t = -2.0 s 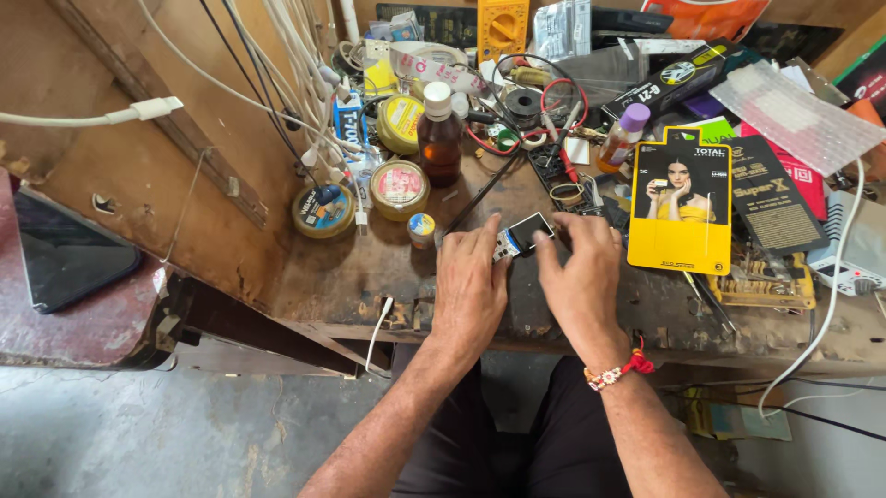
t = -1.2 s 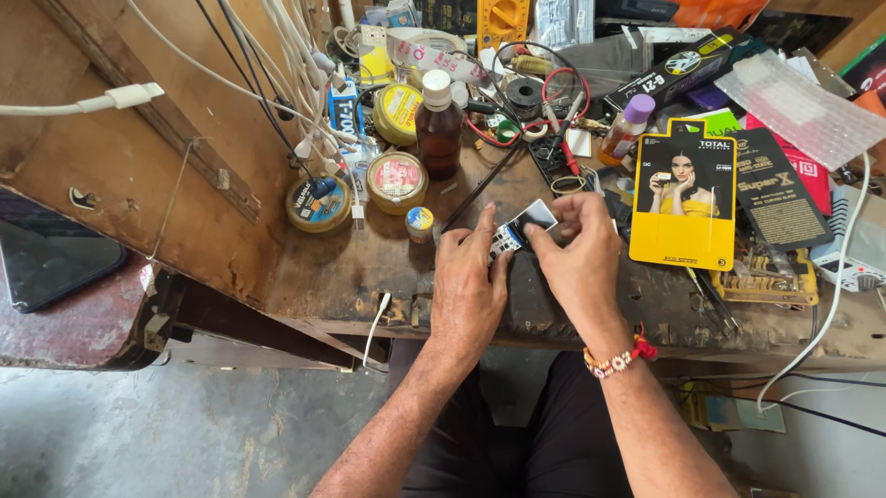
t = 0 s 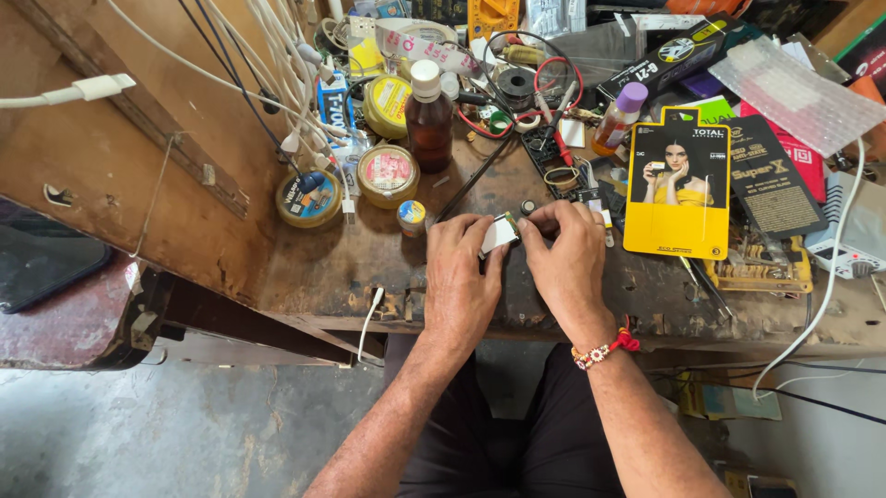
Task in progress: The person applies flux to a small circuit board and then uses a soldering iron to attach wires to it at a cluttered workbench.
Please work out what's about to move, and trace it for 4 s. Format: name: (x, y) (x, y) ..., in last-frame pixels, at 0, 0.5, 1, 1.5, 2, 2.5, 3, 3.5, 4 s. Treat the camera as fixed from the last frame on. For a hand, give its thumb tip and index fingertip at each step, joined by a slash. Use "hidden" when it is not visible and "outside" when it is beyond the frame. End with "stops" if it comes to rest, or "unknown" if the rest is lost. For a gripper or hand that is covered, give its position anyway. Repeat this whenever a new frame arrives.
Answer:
small circuit board with LCD screen: (501, 232) (505, 219) (516, 219) stops
purple-handled soldering iron: hidden hidden outside outside outside outside outside outside (849, 281)
left hand: (502, 250)/(491, 218) (501, 236)/(493, 205) (547, 227)/(534, 175) outside outside outside outside outside (727, 266)/(749, 239)
right hand: (523, 223)/(536, 224) (536, 212)/(544, 210) (594, 193)/(608, 184) outside outside outside outside outside outside

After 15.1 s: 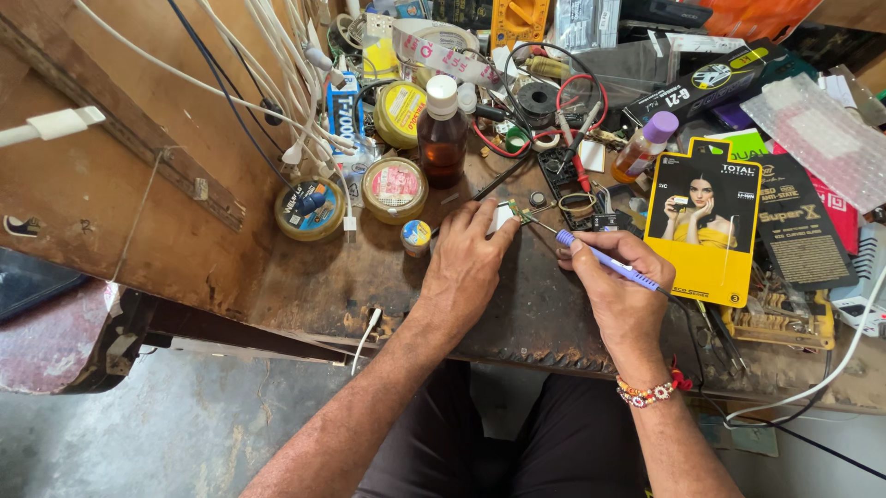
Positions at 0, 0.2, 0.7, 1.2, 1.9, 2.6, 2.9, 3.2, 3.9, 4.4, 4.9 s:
left hand: (483, 254)/(511, 216) (484, 254)/(511, 215) (484, 256)/(511, 215) (483, 255)/(510, 216) (482, 254)/(508, 216) (483, 254)/(508, 216) (482, 255)/(507, 217) (483, 253)/(508, 217) (484, 253)/(508, 217) (484, 254)/(509, 217) (489, 242)/(500, 191)

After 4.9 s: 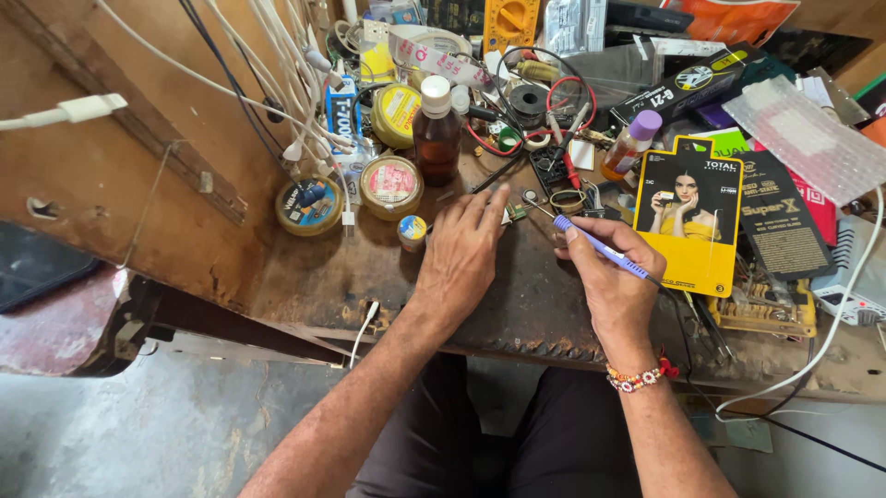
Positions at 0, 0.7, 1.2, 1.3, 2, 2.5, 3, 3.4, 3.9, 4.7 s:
small circuit board with LCD screen: (507, 216) (505, 211) (501, 206) (501, 206) stops
left hand: (487, 235)/(499, 185) (492, 228)/(505, 196) stops

